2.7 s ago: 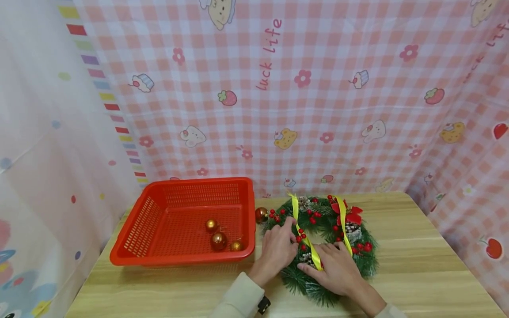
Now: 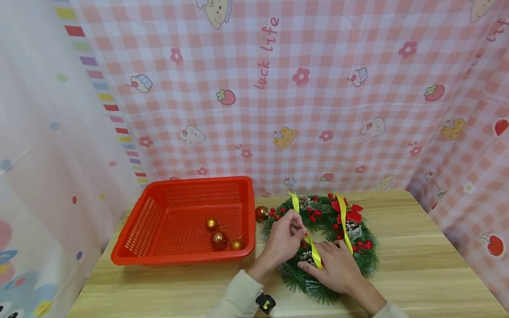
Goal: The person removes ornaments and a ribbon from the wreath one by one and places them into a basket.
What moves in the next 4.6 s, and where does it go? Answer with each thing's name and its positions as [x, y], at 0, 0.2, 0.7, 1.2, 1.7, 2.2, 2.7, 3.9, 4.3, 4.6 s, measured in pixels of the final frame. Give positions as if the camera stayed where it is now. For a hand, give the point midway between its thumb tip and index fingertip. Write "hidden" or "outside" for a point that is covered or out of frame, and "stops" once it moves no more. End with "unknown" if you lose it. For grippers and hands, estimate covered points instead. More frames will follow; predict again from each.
small gold ball ornament: [302, 246] [300, 245] [279, 250] [251, 239] [225, 240] [206, 243] hidden [184, 251] stops
left hand: [302, 225] [298, 223] [285, 218] [257, 212] [231, 210] [211, 216] [209, 220] [255, 220] stops

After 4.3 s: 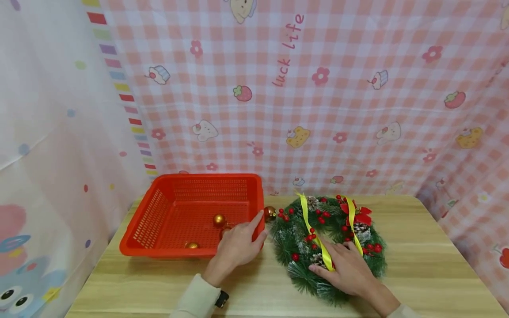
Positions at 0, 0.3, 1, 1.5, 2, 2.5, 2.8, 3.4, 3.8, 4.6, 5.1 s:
large shiny copper-gold ball ornament: [270, 214] [269, 218] [269, 218] [269, 218] [267, 225] [270, 250] [272, 255] [277, 254] [279, 256] stops
yellow satin ribbon: [327, 258] [334, 258] [356, 261] [356, 261] [362, 258] [378, 257] [382, 254] [380, 255] [383, 249] stops
left hand: [264, 217] [264, 218] [264, 218] [264, 217] [264, 218] [264, 218] [264, 219] [291, 237] [287, 239] stops
right hand: [310, 245] [315, 245] [290, 237] [291, 239] [292, 247] [311, 260] [314, 260] [304, 249] stops

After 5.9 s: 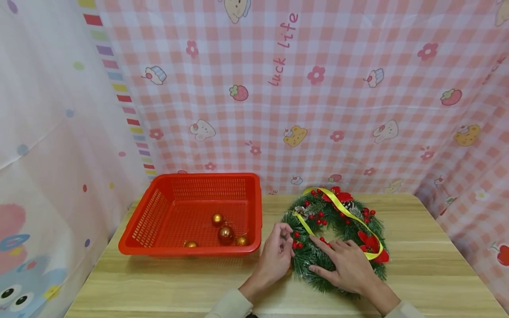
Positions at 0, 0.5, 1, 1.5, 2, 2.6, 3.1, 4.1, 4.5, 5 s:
large shiny copper-gold ball ornament: [282, 264] [285, 271] [287, 265] [281, 260] [258, 236] [219, 216] [211, 217] [169, 214] stops
left hand: [290, 231] [294, 232] [296, 234] [289, 230] [263, 205] [224, 189] [217, 189] [246, 208] [259, 218] [261, 218]
right hand: [306, 247] [305, 248] [306, 247] [306, 247] [306, 247] [306, 247] [306, 247] [306, 247] [306, 247] [324, 237]

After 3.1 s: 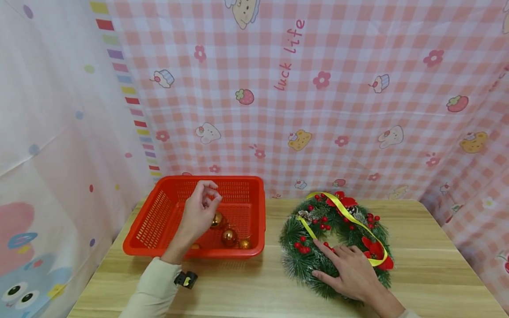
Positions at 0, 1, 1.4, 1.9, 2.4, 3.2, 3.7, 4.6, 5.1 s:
large shiny copper-gold ball ornament: [216, 219] [174, 215] stops
yellow satin ribbon: [385, 255] [385, 255] [385, 255] [385, 255] [385, 255] [375, 258] [369, 259] [367, 258] [367, 245]
left hand: [221, 191] [249, 211] [263, 221] [264, 221] [264, 221] [264, 222] [346, 250] [354, 250] [338, 235]
right hand: [309, 252] [309, 251] [309, 251] [327, 242] [370, 221] [361, 223] [361, 223] [362, 222] [367, 221]

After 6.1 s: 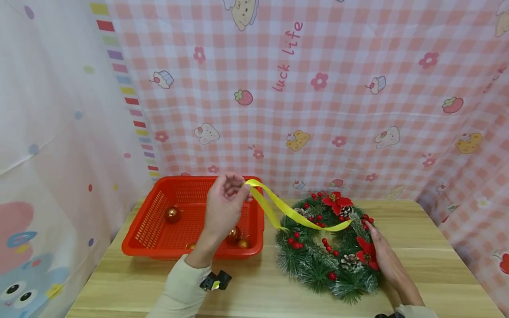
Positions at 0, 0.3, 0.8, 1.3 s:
yellow satin ribbon: [286, 210] [236, 199] [205, 187] [178, 193]
left hand: [246, 182] [214, 169] [162, 168] [127, 178]

